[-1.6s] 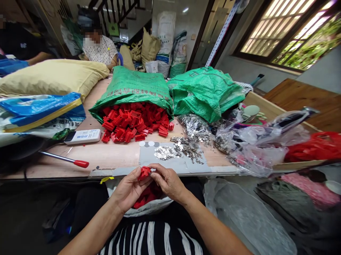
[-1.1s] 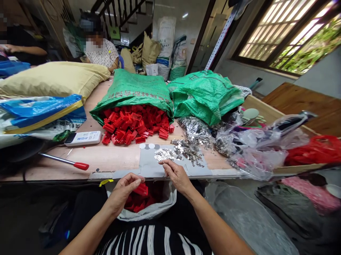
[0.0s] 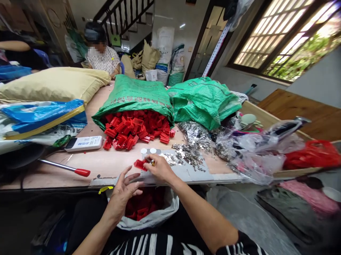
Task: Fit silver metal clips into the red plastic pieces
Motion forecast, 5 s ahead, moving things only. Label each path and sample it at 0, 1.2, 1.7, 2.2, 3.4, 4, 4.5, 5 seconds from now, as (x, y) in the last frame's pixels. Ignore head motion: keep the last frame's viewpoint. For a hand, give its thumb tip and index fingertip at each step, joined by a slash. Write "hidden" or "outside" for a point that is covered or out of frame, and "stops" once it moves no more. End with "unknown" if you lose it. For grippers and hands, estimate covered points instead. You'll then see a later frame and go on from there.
red plastic piece: (141, 164) (145, 185) (147, 183) (148, 185) (150, 187) (148, 186) (148, 186) (148, 183)
small yellow-handled metal pick tool: (150, 161) (195, 169) (164, 183) (162, 183) (165, 184) (162, 184) (164, 182) (165, 186)
left hand: (139, 181)/(133, 167) (149, 188)/(145, 180) (152, 189)/(149, 177) (151, 190)/(149, 177) (152, 191)/(151, 180) (151, 190)/(150, 179) (150, 190)/(149, 180) (152, 187)/(149, 174)
right hand: (145, 163)/(144, 163) (190, 168)/(188, 167) (158, 184)/(156, 184) (157, 184)/(152, 182) (158, 183)/(158, 187) (156, 184)/(156, 187) (159, 183)/(159, 186) (159, 187)/(153, 183)

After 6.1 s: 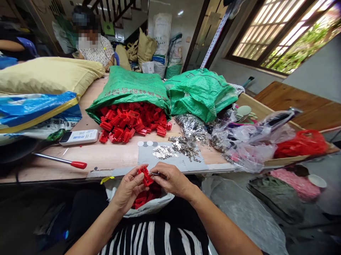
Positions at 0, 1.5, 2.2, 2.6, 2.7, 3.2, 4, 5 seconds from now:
red plastic piece: (145, 176) (135, 165) (139, 170) (141, 171) (142, 171) (145, 177) (150, 185) (145, 174)
small yellow-handled metal pick tool: (157, 175) (151, 158) (153, 168) (156, 166) (159, 164) (157, 169) (163, 179) hidden
left hand: (145, 173)/(146, 165) (138, 167)/(130, 162) (142, 174)/(141, 163) (142, 176)/(141, 164) (142, 176)/(142, 164) (147, 180)/(149, 169) (151, 189)/(151, 179) (145, 176)/(143, 168)
right hand: (153, 177)/(148, 177) (148, 160)/(147, 159) (148, 169)/(146, 169) (150, 166)/(148, 168) (152, 166)/(152, 166) (149, 175)/(154, 173) (157, 186)/(159, 180) (165, 157)/(164, 157)

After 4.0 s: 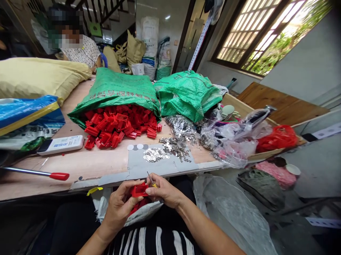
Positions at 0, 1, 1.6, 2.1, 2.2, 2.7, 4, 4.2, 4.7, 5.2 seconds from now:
red plastic piece: (140, 191) (134, 179) (133, 172) (135, 173) (135, 174) (134, 170) (135, 172) (134, 175) (137, 182) (136, 189)
small yellow-handled metal pick tool: (153, 182) hidden (157, 165) (147, 175) (149, 175) (152, 171) (149, 171) (148, 173) (146, 180) (141, 182)
left hand: (141, 195)/(141, 184) (135, 181)/(132, 173) (132, 172)/(131, 161) (134, 173)/(134, 162) (135, 173)/(135, 162) (138, 175)/(136, 166) (140, 176)/(139, 168) (138, 174)/(136, 170) (134, 177)/(138, 177) (134, 184)/(134, 188)
right hand: (147, 191)/(149, 184) (156, 159)/(155, 159) (151, 166)/(148, 165) (143, 179)/(139, 180) (143, 180)/(140, 178) (150, 172)/(143, 168) (150, 174)/(144, 171) (150, 179)/(143, 171) (145, 185)/(138, 177) (144, 180)/(137, 182)

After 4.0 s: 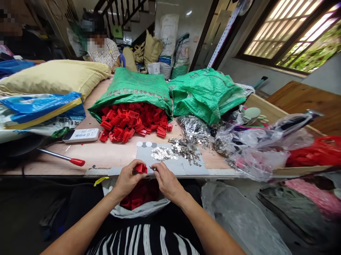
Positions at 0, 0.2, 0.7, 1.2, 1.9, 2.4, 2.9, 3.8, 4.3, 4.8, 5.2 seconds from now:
red plastic piece: (141, 169) (139, 172) (142, 179) (140, 185) hidden hidden hidden hidden hidden hidden hidden
red plastic piece: (169, 127) (169, 127) (169, 127) (169, 127) (169, 128) (165, 130) (161, 132) (140, 181) (133, 179) (134, 183) (134, 182)
small yellow-handled metal pick tool: (155, 169) (154, 171) (151, 178) (146, 179) hidden hidden hidden hidden (171, 169) (149, 180) (152, 176)
left hand: (146, 173)/(145, 166) (144, 171)/(142, 167) (139, 173)/(143, 174) (138, 180)/(139, 184) (132, 187)/(132, 187) (131, 186)/(132, 188) (133, 187)/(134, 184) (143, 184)/(141, 173) (141, 184)/(135, 174) (140, 185)/(139, 173) (140, 185)/(138, 174)
right hand: (156, 172)/(150, 169) (155, 178)/(149, 169) (149, 183)/(143, 174) (149, 177)/(142, 179) (163, 140)/(164, 131) (163, 133)/(164, 127) (160, 137)/(159, 136) (179, 160)/(178, 159) (165, 167)/(165, 169) (145, 181)/(142, 182) (148, 178)/(145, 177)

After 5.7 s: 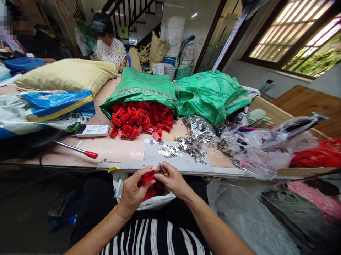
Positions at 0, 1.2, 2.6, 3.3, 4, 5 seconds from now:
red plastic piece: (148, 178) (151, 183) (140, 169) (143, 170) (145, 164) (146, 165)
small yellow-handled metal pick tool: (164, 170) (165, 176) (163, 148) (158, 165) (160, 167) (154, 167)
left hand: (152, 180)/(152, 170) (156, 186)/(156, 177) (146, 172)/(142, 164) (149, 174)/(146, 165) (148, 168)/(150, 156) (149, 170)/(151, 161)
right hand: (154, 174)/(158, 174) (157, 181)/(160, 177) (159, 151)/(159, 150) (150, 166)/(150, 163) (158, 169)/(154, 165) (156, 170)/(152, 167)

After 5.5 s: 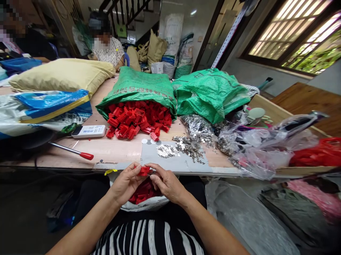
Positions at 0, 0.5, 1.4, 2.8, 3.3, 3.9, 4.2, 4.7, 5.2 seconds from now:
red plastic piece: (155, 137) (152, 139) (148, 143) (143, 175) (145, 175) (145, 175) (145, 177) (145, 177) (147, 179)
small yellow-handled metal pick tool: (153, 170) (154, 172) hidden hidden (174, 159) (158, 173) (155, 174) (159, 176) (162, 172)
left hand: (142, 166)/(141, 168) (143, 168)/(144, 169) (135, 171)/(139, 169) (148, 180)/(144, 169) (149, 179)/(147, 169) (148, 178)/(148, 168) (146, 178)/(150, 169) (147, 179)/(149, 169) (148, 181)/(150, 171)
right hand: (151, 176)/(145, 166) (152, 173)/(146, 173) (150, 152)/(146, 150) (181, 153)/(179, 152) (167, 158)/(167, 158) (155, 172)/(151, 173) (153, 174)/(149, 176) (154, 175)/(151, 176) (152, 175)/(156, 174)

